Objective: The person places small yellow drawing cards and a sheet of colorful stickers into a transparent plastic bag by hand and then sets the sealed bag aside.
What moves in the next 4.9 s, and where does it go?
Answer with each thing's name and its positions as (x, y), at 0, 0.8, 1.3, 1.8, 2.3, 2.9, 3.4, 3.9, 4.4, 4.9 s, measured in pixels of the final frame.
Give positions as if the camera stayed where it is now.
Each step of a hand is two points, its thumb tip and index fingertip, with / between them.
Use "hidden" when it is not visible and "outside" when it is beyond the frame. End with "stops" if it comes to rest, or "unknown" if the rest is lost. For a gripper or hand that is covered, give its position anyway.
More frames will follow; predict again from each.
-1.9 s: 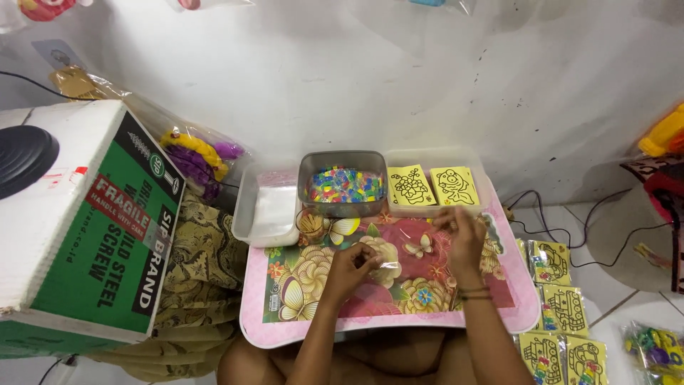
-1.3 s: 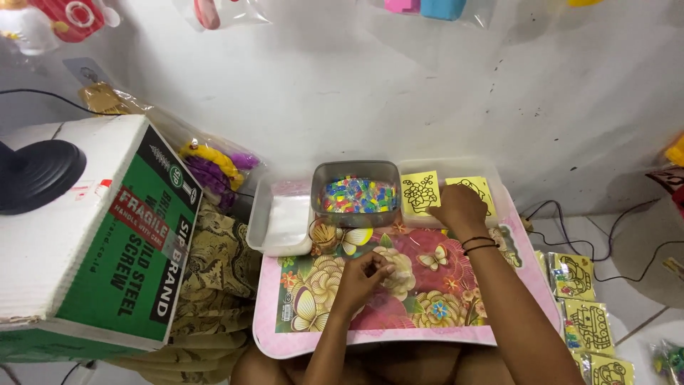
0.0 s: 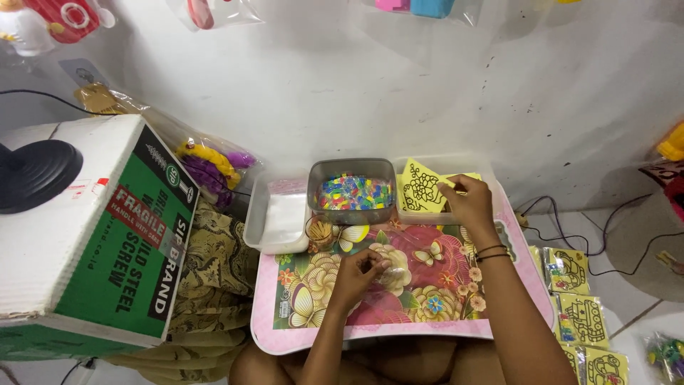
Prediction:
yellow card with flower drawing: (424, 188) (446, 231) (447, 230) (436, 234) (437, 233) (432, 238) (432, 240) (419, 257) (406, 249) (408, 249)
right hand: (441, 187)/(443, 185) (448, 245)/(464, 221) (441, 246)/(480, 215) (439, 243)/(464, 218) (440, 239)/(467, 217) (442, 240)/(459, 219) (462, 234)/(461, 222) (446, 237)/(439, 226) (462, 229)/(449, 237) (436, 245)/(431, 232)

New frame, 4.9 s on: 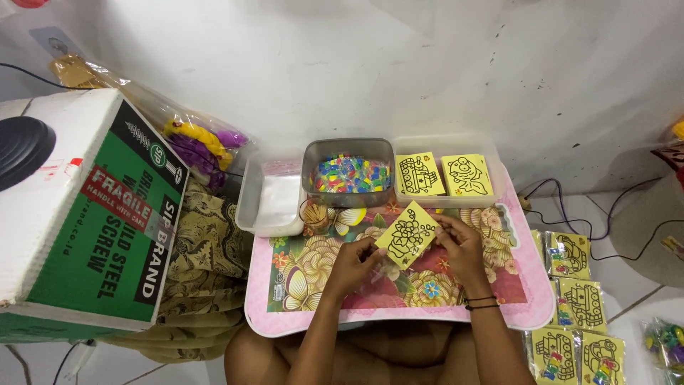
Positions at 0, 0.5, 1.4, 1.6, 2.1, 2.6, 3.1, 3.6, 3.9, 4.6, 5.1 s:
yellow card with flower drawing: (407, 234) (410, 237) (402, 249) (398, 255) (391, 265) (391, 266) (392, 266) (389, 270) (392, 267) (392, 246) (395, 248)
left hand: (385, 253)/(381, 260) (387, 253)/(384, 260) (386, 254)/(380, 262) (385, 253)/(382, 262) (383, 251)/(383, 260) (383, 251)/(381, 261) (385, 252)/(380, 263) (385, 251)/(381, 262) (381, 250)/(384, 253) (373, 242)/(375, 246) (376, 244)/(377, 249)
right hand: (436, 230)/(432, 216) (438, 229)/(432, 217) (419, 245)/(415, 227) (419, 246)/(412, 231) (409, 255)/(403, 238) (417, 247)/(413, 236) (415, 250)/(414, 233) (410, 260)/(405, 247) (416, 254)/(412, 243) (438, 246)/(425, 234) (420, 247)/(423, 240)

